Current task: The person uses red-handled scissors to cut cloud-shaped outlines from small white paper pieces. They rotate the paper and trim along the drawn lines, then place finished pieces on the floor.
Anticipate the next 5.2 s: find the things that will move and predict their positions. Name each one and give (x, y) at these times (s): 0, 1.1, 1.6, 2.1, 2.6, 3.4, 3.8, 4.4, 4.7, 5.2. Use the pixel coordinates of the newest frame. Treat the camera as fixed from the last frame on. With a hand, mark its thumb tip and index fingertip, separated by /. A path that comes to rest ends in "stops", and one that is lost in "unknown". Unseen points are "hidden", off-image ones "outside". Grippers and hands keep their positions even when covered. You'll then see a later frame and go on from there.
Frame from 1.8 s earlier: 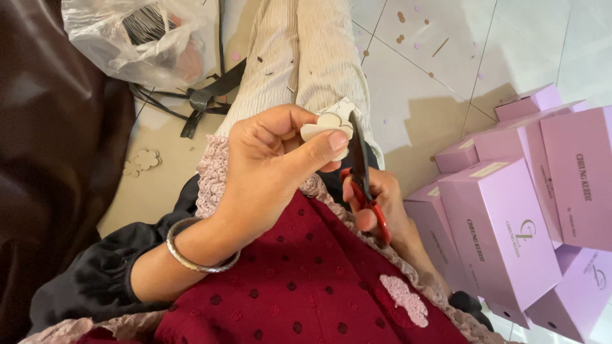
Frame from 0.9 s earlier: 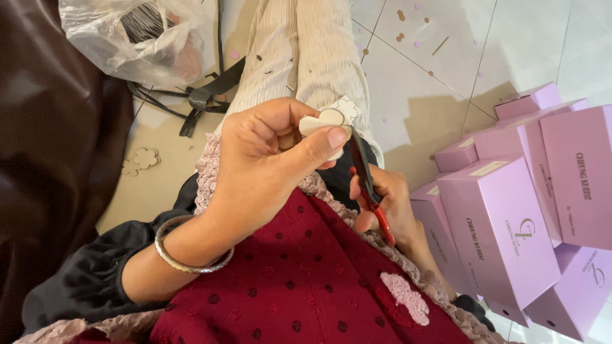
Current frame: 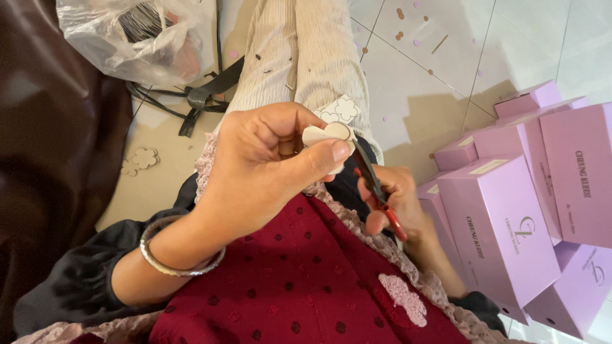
red-handled scissors: (375, 188) (448, 198) (468, 221) (428, 202) (349, 277) (327, 273) (351, 246) (328, 242) (324, 240) (292, 233)
white cloud-shaped paper cutout: (329, 139) (386, 183) (411, 222) (346, 187) (232, 290) (201, 293) (256, 251) (250, 238) (256, 240) (215, 229)
left hand: (337, 146)/(336, 146) (395, 195)/(371, 200) (420, 235)/(387, 248) (363, 203)/(350, 202) (234, 305)/(249, 286) (197, 297)/(210, 270) (251, 249)/(265, 243) (241, 234)/(246, 205) (239, 222)/(241, 212) (197, 196)/(194, 200)
right hand: (376, 225)/(372, 198) (444, 250)/(450, 194) (470, 280)/(466, 219) (428, 263)/(427, 206) outside/(344, 255) outside/(324, 271) (351, 316)/(342, 249) (346, 315)/(314, 248) (348, 311)/(314, 249) (307, 306)/(281, 238)

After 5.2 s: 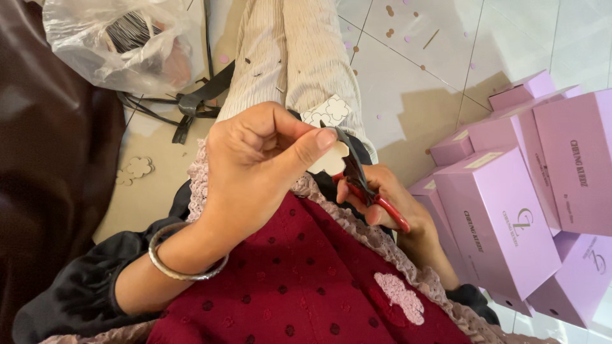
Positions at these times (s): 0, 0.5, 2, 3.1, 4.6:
red-handled scissors: (358, 180) (349, 189) (346, 203) (414, 150) (418, 151)
white cloud-shaped paper cutout: (330, 157) (335, 156) (350, 178) (349, 152) (388, 67)
left hand: (322, 134)/(315, 138) (325, 142)/(317, 146) (331, 176)/(323, 169) (338, 152)/(333, 140) (380, 51)/(380, 47)
right hand: (381, 219)/(340, 191) (369, 224)/(337, 206) (335, 187)/(330, 186) (389, 181)/(367, 149) (434, 209)/(392, 189)

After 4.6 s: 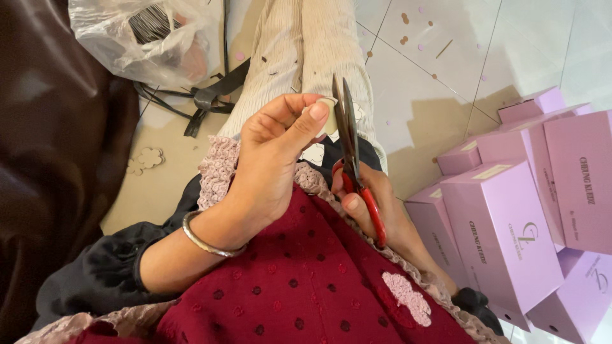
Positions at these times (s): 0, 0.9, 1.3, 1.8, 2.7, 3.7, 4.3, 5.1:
red-handled scissors: (351, 165) (368, 173) (372, 177) (364, 184) (356, 190) (357, 195) (372, 192) (381, 192)
white cloud-shaped paper cutout: (326, 116) (338, 127) (344, 138) (347, 150) (354, 155) (360, 163) (345, 162) (347, 170)
left hand: (319, 108)/(324, 102) (332, 113)/(338, 107) (338, 129)/(341, 118) (340, 137)/(337, 132) (343, 147)/(337, 139) (346, 155)/(346, 147) (342, 150)/(344, 137) (349, 157)/(347, 152)
right hand: (347, 201)/(340, 190) (359, 200)/(360, 185) (364, 208)/(361, 183) (365, 219)/(351, 189) (355, 219)/(350, 205) (342, 217)/(347, 205) (379, 233)/(353, 195) (375, 225)/(373, 200)

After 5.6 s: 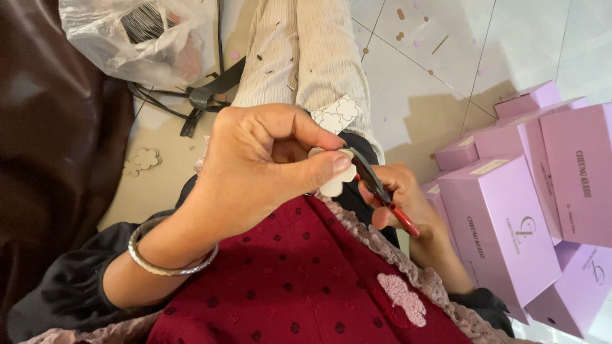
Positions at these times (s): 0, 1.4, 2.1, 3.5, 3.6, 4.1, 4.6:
red-handled scissors: (378, 189) (391, 177) (375, 162) (405, 114) (399, 118) (411, 120) (419, 136)
white cloud-shaped paper cutout: (335, 170) (320, 153) (308, 135) (336, 131) (335, 140) (333, 137) (341, 135)
left hand: (340, 159)/(338, 151) (327, 145)/(323, 140) (316, 130)/(316, 114) (322, 129)/(328, 117) (331, 131)/(334, 126) (322, 128)/(331, 127) (320, 132)/(336, 125)
right hand: (383, 224)/(375, 199) (404, 215)/(397, 196) (368, 196)/(391, 183) (347, 142)/(364, 141) (345, 148)/(362, 147) (361, 148)/(368, 150) (356, 154)/(375, 146)

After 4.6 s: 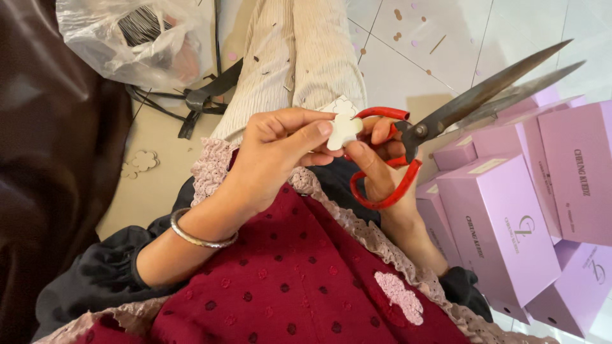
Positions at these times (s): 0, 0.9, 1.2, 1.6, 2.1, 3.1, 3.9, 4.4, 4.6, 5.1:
red-handled scissors: (421, 131) (400, 126) (354, 150) (343, 157) (343, 157) (352, 163) (353, 170) (355, 174) (357, 175) (361, 176)
white cloud-shaped paper cutout: (343, 130) (327, 132) (316, 116) (320, 121) (321, 123) (308, 116) (309, 110) (309, 115) stops
left hand: (323, 126)/(338, 120) (328, 128)/(336, 118) (316, 117)/(319, 100) (321, 118)/(319, 107) (322, 119)/(320, 110) (313, 119)/(320, 99) (316, 120)/(310, 98) (317, 127)/(312, 102) (319, 130)/(315, 104) (316, 131)/(317, 103)
right hand: (358, 149)/(377, 141) (359, 154)/(358, 144) (346, 180)/(330, 158) (340, 192)/(329, 179) (346, 191)/(336, 184) (364, 202)/(338, 181) (349, 205)/(342, 188) (352, 208)/(355, 192) (354, 209)/(359, 193) (360, 209)/(368, 194)

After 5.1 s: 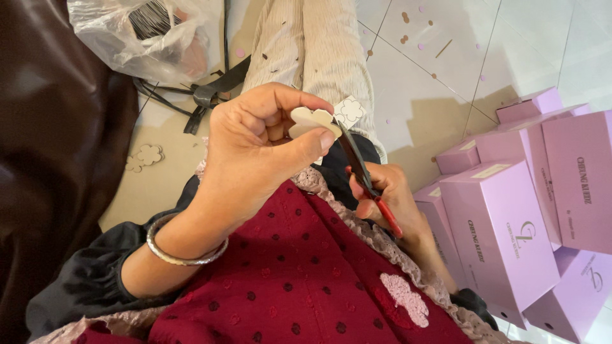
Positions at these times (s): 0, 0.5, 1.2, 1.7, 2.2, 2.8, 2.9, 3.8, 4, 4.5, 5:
red-handled scissors: (364, 181) (373, 177) (372, 184) (369, 186) (370, 186) (374, 188) (378, 189) (383, 187) (384, 189) (387, 189) (388, 181)
white cloud-shaped paper cutout: (315, 123) (314, 119) (318, 123) (315, 122) (315, 121) (318, 126) (319, 128) (319, 127) (320, 129) (318, 124) (311, 111)
left hand: (324, 136)/(326, 108) (323, 135)/(326, 104) (326, 140)/(329, 111) (330, 136)/(330, 112) (328, 136)/(330, 112) (329, 143)/(332, 117) (330, 146)/(334, 120) (326, 145)/(331, 118) (327, 147)/(334, 118) (325, 142)/(334, 117) (322, 131)/(324, 104)
right hand: (364, 214)/(370, 199) (384, 220)/(366, 194) (369, 223)/(370, 200) (366, 222)/(367, 202) (370, 221)/(373, 204) (391, 228)/(370, 208) (400, 231)/(368, 205) (380, 225)/(383, 206) (385, 228)/(384, 209) (389, 221)/(390, 214) (390, 217)/(383, 202)

